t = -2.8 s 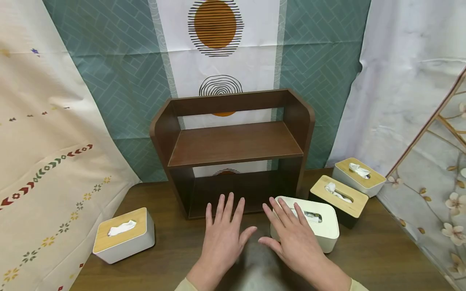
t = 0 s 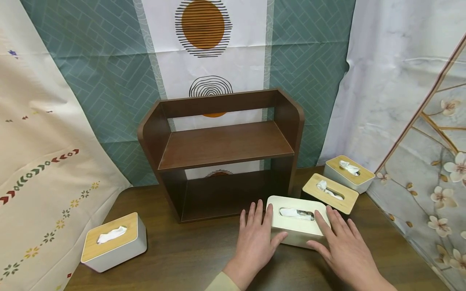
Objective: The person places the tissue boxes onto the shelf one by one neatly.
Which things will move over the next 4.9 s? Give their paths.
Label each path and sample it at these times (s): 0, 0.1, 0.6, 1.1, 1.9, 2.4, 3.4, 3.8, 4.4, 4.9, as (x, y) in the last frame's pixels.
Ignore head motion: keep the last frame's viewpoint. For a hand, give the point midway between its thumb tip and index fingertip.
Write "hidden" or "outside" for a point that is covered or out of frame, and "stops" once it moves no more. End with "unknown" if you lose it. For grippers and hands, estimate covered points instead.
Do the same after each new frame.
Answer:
cream-white tissue box: (297, 221) (297, 221) (297, 221) (297, 221) (296, 221) (293, 220) (271, 214) (261, 209) (252, 197) (250, 189)
left hand: (277, 219) (277, 219) (277, 221) (276, 221) (274, 221) (271, 221) (250, 217) (241, 213) (233, 202) (233, 194)
right hand: (310, 229) (310, 229) (312, 230) (311, 229) (311, 227) (309, 226) (286, 216) (276, 209) (266, 196) (263, 186)

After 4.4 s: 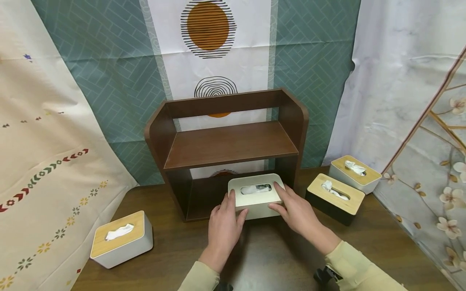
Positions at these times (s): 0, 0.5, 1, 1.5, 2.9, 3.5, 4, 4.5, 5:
left hand: (238, 201) (238, 193) (238, 192) (238, 192) (238, 193) (232, 199) (217, 206) (194, 212) (170, 220)
right hand: (271, 196) (268, 185) (267, 185) (268, 186) (264, 189) (250, 197) (232, 206) (211, 218) (192, 226)

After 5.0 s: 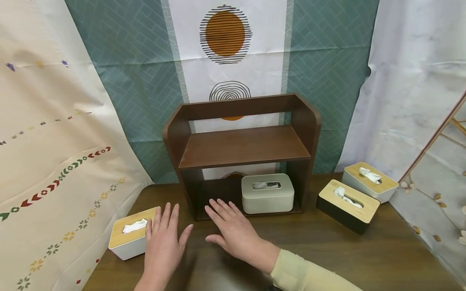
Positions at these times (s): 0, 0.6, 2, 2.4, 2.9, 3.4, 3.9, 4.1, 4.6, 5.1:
left hand: (183, 217) (164, 220) (124, 230) (120, 232) (121, 234) (120, 235) (121, 235) (121, 235) (122, 236) (127, 237)
right hand: (204, 224) (189, 227) (160, 234) (156, 234) (153, 235) (150, 238) (148, 239) (147, 239) (147, 239) (151, 238)

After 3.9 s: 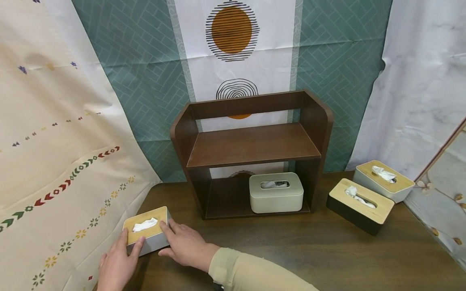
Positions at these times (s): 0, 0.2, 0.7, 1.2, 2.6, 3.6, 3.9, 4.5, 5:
small gray tissue box with bamboo lid: (147, 230) (148, 231) (148, 232) (152, 233) (184, 233) (218, 225) (224, 219) (226, 212) (225, 210)
left hand: (130, 233) (131, 233) (131, 234) (136, 236) (168, 237) (202, 228) (209, 222) (213, 215) (213, 213)
right hand: (156, 238) (156, 238) (155, 238) (160, 237) (195, 239) (229, 232) (236, 224) (238, 216) (236, 213)

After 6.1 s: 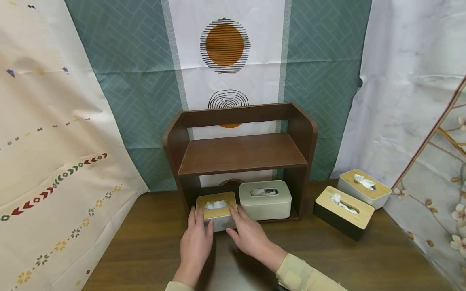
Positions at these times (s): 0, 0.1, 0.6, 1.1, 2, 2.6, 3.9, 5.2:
left hand: (205, 215) (205, 216) (208, 221) (207, 216) (208, 214) (216, 215) (268, 218) (307, 221)
right hand: (227, 218) (227, 219) (226, 221) (224, 216) (223, 216) (233, 223) (293, 225) (339, 228)

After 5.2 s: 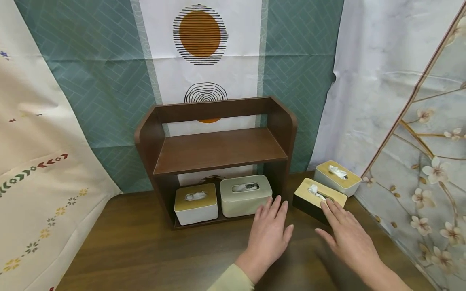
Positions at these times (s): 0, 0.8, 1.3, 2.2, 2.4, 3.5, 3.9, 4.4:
black tissue box with bamboo lid: (319, 202) (319, 202) (319, 202) (322, 201) (323, 201) (321, 202) (321, 207) (321, 212)
left hand: (288, 215) (305, 211) (308, 205) (307, 201) (307, 201) (305, 207) (305, 212) (305, 218)
right hand: (318, 219) (329, 220) (332, 221) (328, 219) (328, 220) (329, 224) (331, 227) (333, 232)

